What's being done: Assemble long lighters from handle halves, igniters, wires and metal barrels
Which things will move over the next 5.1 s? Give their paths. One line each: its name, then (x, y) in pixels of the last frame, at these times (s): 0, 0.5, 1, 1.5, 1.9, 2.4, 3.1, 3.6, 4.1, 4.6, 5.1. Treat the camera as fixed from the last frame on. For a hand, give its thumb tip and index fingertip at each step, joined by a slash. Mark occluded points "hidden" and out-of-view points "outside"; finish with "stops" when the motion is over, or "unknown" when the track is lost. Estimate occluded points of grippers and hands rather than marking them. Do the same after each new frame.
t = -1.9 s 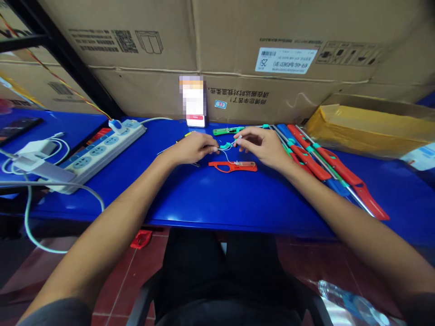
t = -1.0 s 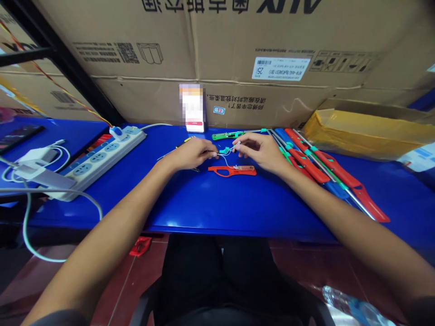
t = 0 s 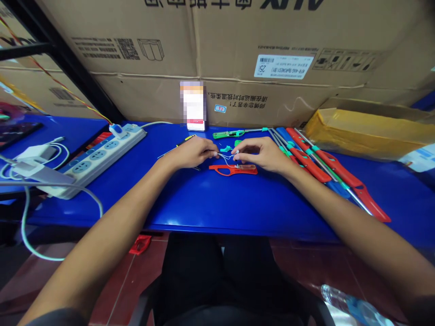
right hand: (232, 158)/(233, 156) (236, 168)/(241, 161) (236, 170)/(238, 158) (235, 170)/(235, 162) (237, 163)/(237, 161) (239, 169)/(231, 164) (235, 171)/(231, 169) (235, 171)/(230, 170) (236, 169)/(232, 171) (236, 168)/(234, 163) (235, 171)/(232, 168)

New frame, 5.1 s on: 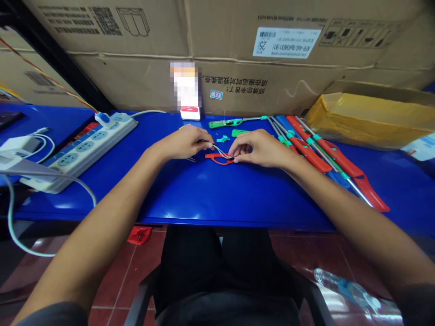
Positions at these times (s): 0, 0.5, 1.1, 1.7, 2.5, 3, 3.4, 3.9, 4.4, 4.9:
right hand: (232, 161)/(229, 159) (232, 160)/(231, 162) (234, 159)/(232, 159) (237, 160)/(236, 161) (242, 164)/(236, 156) (238, 163)/(234, 155) (232, 159)/(229, 152) (231, 161)/(229, 154) (227, 162)/(228, 153) (226, 159)/(224, 156)

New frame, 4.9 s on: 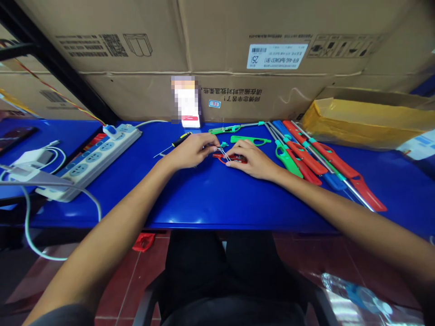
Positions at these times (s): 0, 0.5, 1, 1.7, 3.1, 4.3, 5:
right hand: (226, 165)/(224, 162) (227, 163)/(228, 163) (229, 161)/(228, 162) (227, 162)/(227, 163) (232, 162)/(225, 161) (233, 162)/(233, 163) (233, 162)/(234, 161)

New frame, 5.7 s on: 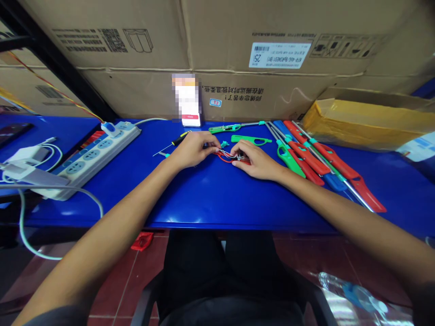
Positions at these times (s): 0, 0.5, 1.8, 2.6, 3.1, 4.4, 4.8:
right hand: (233, 161)/(232, 159) (236, 159)/(231, 158) (235, 158)/(228, 157) (234, 158)/(227, 165) (236, 160)/(229, 165) (221, 156)/(224, 155) (219, 156)/(224, 158)

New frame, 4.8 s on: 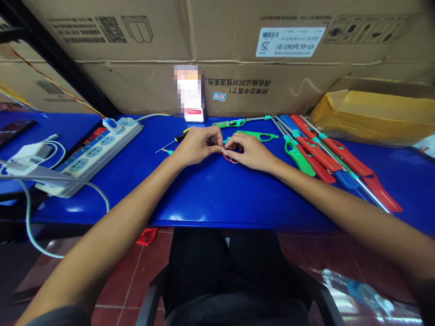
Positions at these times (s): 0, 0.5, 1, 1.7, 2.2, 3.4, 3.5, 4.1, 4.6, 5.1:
igniter with white wires: (229, 156) (225, 152) (218, 149) (219, 149) (220, 149) (224, 151) (225, 152) (229, 156) stops
metal barrel with teal collar: (170, 152) (170, 152) (190, 160) (188, 146) (189, 146) (204, 149) (208, 150) (218, 150) stops
left hand: (226, 150)/(219, 148) (219, 152)/(218, 148) (189, 161)/(195, 158) (185, 148)/(186, 147) (187, 149)/(188, 148) (206, 152)/(206, 151) (209, 152)/(209, 151) (217, 152)/(220, 152) stops
right hand: (223, 152)/(228, 155) (227, 151)/(230, 153) (228, 150)/(232, 153) (231, 150)/(233, 153) (231, 150)/(234, 153) (228, 152)/(231, 154) (228, 151)/(231, 154) (226, 151)/(228, 153) (230, 152)/(227, 152) (226, 162)/(230, 154)

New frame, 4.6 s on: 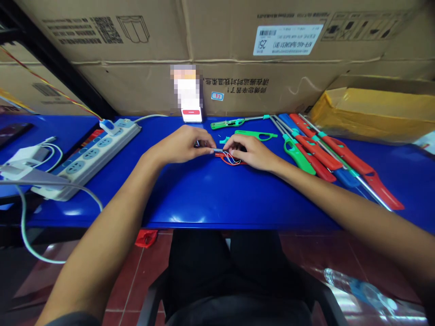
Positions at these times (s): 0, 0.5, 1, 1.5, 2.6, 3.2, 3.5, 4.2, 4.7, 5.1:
left hand: (214, 153)/(216, 152) (214, 153)/(216, 152) (214, 155)/(215, 155) (218, 157)/(219, 157) (219, 157)/(218, 156) (217, 155)/(219, 157) (215, 155)/(216, 160) (215, 155)/(214, 162) (224, 159)/(226, 158) (224, 157)/(228, 157)
right hand: (229, 152)/(225, 152) (225, 162)/(229, 154) (225, 160)/(234, 161) (225, 159)/(232, 162) (228, 154)/(229, 157) (228, 154)/(229, 157) (227, 155)/(230, 158) (227, 156)/(230, 159) (231, 153)/(230, 152) (234, 139)/(234, 141)

